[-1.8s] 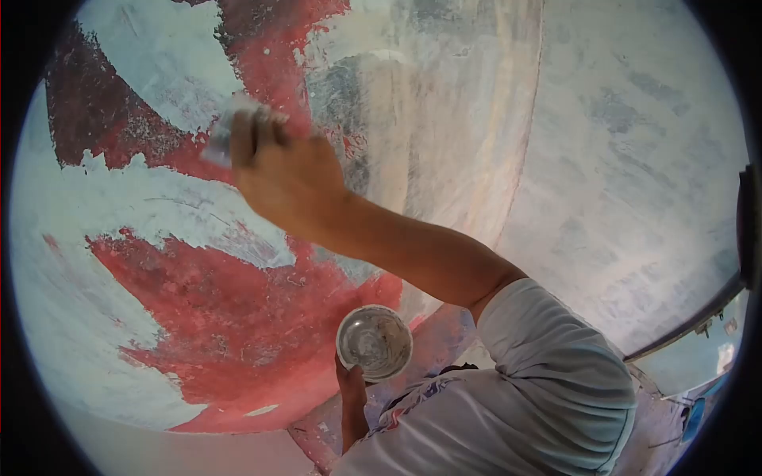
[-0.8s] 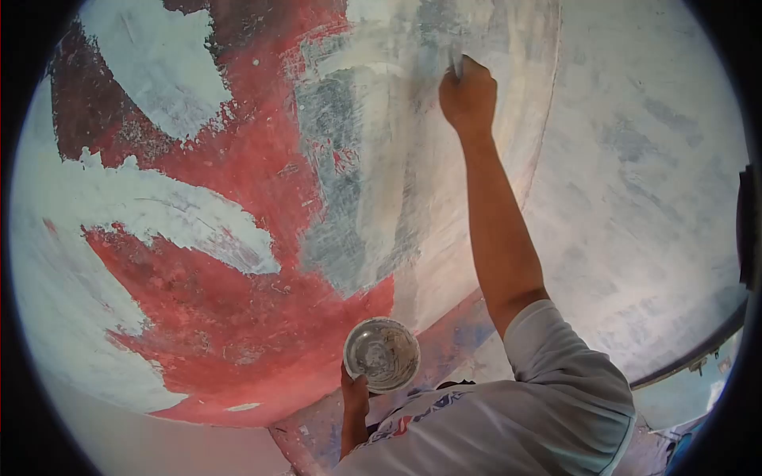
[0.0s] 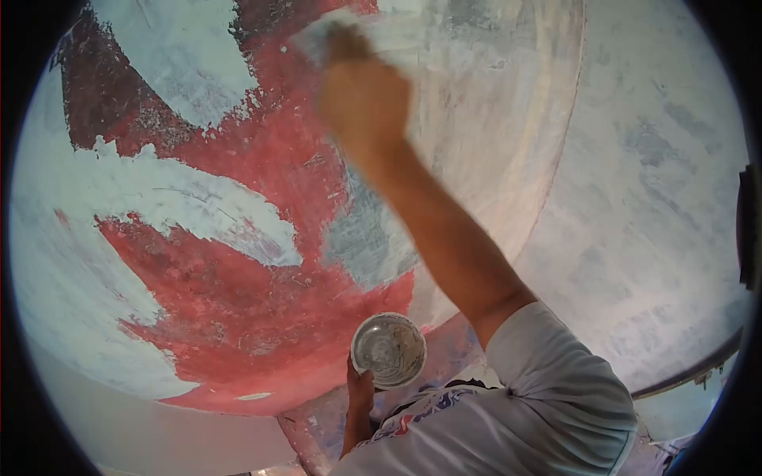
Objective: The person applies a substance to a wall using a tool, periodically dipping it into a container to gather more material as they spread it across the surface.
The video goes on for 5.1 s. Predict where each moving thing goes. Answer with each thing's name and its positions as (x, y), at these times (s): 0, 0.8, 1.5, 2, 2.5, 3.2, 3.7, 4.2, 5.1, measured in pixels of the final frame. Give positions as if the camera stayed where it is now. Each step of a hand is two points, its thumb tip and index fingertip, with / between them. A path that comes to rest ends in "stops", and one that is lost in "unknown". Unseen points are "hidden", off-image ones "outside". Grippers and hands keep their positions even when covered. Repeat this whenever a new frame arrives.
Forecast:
small putty knife: (321, 42) (260, 146) (340, 103) (351, 163) (434, 176) (423, 206) (362, 90) (372, 27) (422, 148)
right hand: (336, 68)/(340, 45) (296, 142)/(288, 117) (357, 134)/(342, 100) (382, 176)/(358, 154) (449, 178)/(428, 162) (438, 205)/(417, 198) (384, 107)/(366, 86) (400, 40)/(372, 14) (432, 158)/(424, 137)

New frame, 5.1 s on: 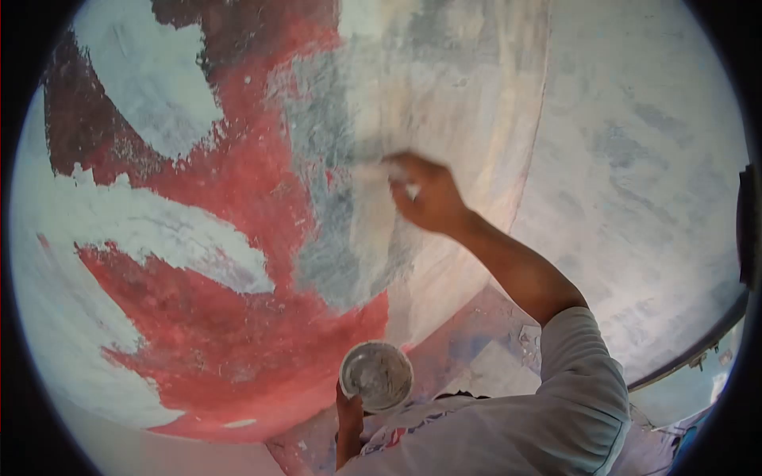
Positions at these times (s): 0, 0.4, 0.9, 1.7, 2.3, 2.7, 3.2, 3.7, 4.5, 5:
small putty knife: (383, 171) outside (375, 59) outside outside (371, 83) outside outside outside outside
round plastic tub of putty: (376, 376) hidden hidden (377, 366) (381, 361) stops
right hand: (395, 181)/(385, 160) outside (406, 61)/(362, 44) outside outside (412, 83)/(370, 64) (368, 1)/outside outside outside outside

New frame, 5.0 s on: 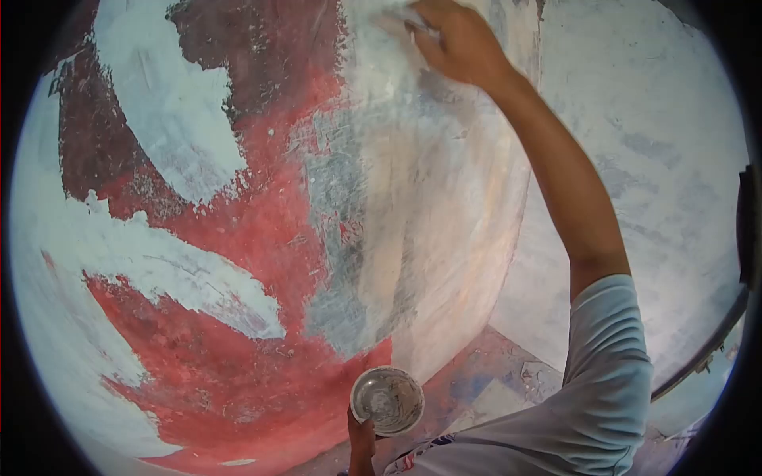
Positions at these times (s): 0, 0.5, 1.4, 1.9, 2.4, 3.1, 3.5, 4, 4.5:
small putty knife: (408, 20) (381, 174) (419, 29) (402, 164) (401, 47) (412, 97) (424, 29) (469, 34) (411, 169)
right hand: (420, 40)/(402, 16) (412, 170)/(382, 157) (438, 53)/(412, 34) (432, 165)/(397, 145) (421, 60)/(398, 39) (438, 103)/(412, 79) (440, 48)/(433, 34) (462, 58)/(462, 54) (432, 179)/(402, 158)

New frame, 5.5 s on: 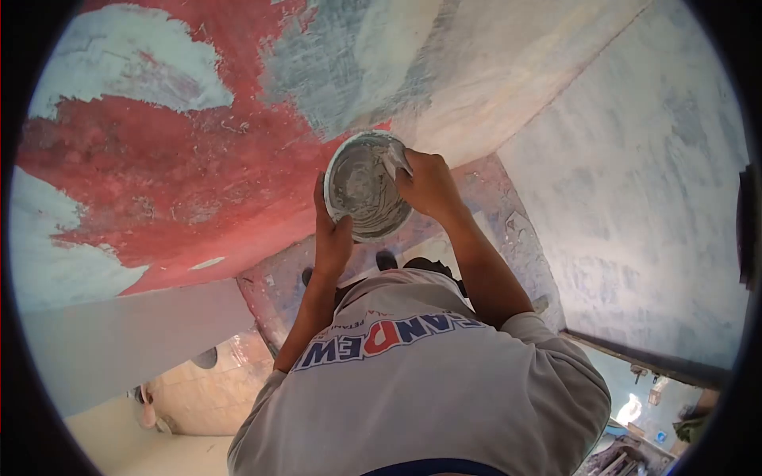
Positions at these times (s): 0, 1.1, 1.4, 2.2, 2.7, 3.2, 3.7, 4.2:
small putty knife: (395, 158) (379, 178) (366, 193) hidden hidden hidden hidden hidden
round plastic tub of putty: (368, 186) (366, 182) (367, 186) (360, 202) (360, 202) (358, 227) (360, 228) (343, 229)
left hand: (346, 222)/(325, 174) (344, 217)/(321, 173) (346, 218)/(325, 175) (338, 230)/(315, 192) (337, 238)/(316, 194) (334, 257)/(321, 212) (337, 263)/(319, 213) (325, 263)/(305, 223)
right hand: (401, 169)/(409, 166) (392, 196)/(389, 188) (379, 209)/(376, 200) unknown

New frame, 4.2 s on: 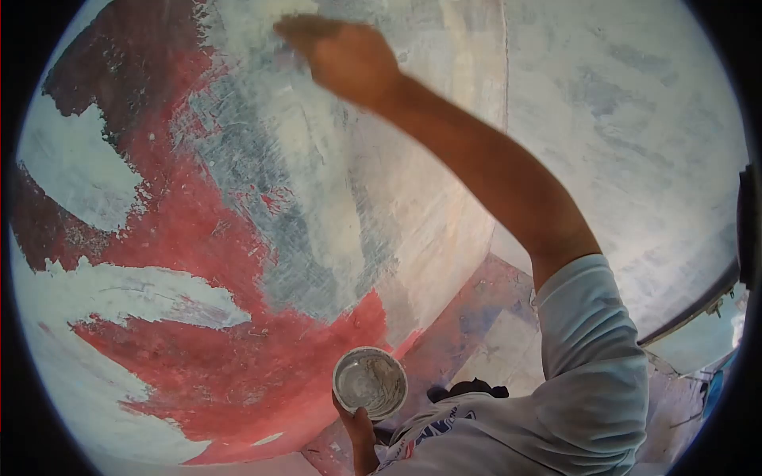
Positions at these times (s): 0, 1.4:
small putty knife: (290, 40) (251, 14)
right hand: (315, 48)/(287, 34) (278, 14)/(249, 4)

